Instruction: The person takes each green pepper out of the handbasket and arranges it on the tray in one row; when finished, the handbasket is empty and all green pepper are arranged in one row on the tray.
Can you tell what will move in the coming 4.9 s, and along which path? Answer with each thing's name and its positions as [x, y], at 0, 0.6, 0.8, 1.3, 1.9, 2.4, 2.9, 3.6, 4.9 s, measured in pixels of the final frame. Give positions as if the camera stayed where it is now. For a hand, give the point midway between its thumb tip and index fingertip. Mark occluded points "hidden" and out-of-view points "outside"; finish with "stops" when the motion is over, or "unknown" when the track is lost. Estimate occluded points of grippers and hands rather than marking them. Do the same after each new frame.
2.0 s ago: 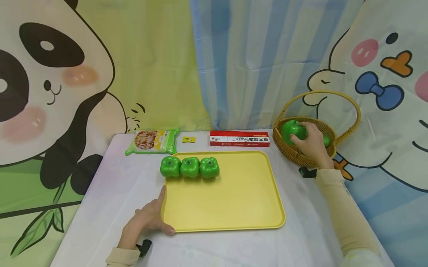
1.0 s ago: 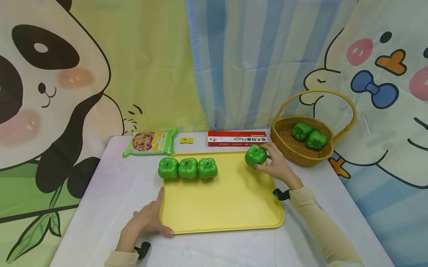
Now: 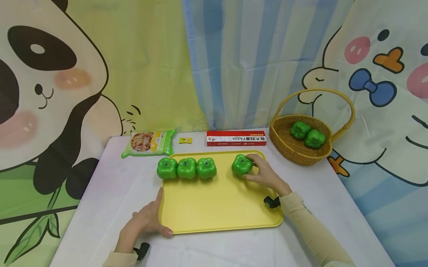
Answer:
green bell pepper: [242, 166] [238, 167] [234, 167] [230, 167] [226, 167] stops
right hand: [243, 167] [239, 168] [237, 168] [232, 167] [226, 167] [225, 166] [227, 166] [227, 166] [277, 137]

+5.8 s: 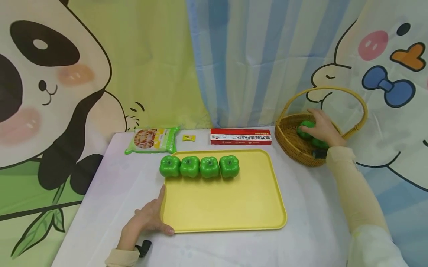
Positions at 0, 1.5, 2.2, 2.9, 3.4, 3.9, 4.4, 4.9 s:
green bell pepper: [306, 130] [305, 130] [305, 131] [305, 130] [304, 125] [299, 129] [283, 144] [264, 158]
right hand: [303, 118] [301, 128] [303, 127] [303, 125] [304, 117] [298, 122] [281, 135] [261, 148]

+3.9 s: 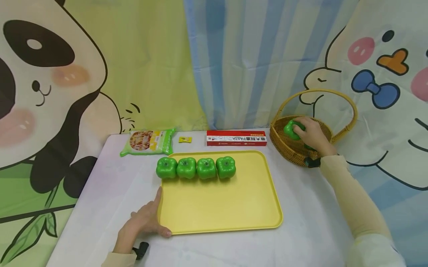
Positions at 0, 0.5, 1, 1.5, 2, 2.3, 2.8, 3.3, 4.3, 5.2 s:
green bell pepper: [294, 130] [278, 144] [260, 157] [249, 167] [244, 167] stops
right hand: [293, 123] [277, 136] [257, 149] [245, 158] [240, 159] [239, 159] [239, 158] [240, 159] [242, 158] [308, 130]

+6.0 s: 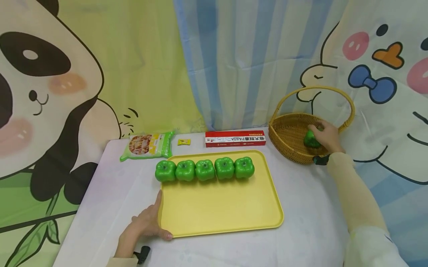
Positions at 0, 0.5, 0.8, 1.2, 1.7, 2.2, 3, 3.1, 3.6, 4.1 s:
green bell pepper: [313, 138] [312, 138] [309, 137] [306, 136] [306, 136] [306, 138] [303, 134] [302, 133] [291, 132] [278, 148]
right hand: [313, 122] [311, 124] [306, 128] [304, 130] [303, 133] [303, 135] [302, 128] [301, 126] [296, 125] [282, 140]

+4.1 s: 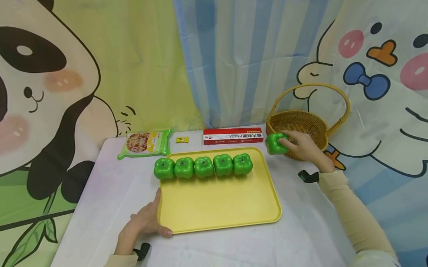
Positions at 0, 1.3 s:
green bell pepper: [276, 144] [260, 162]
right hand: [280, 137] [260, 153]

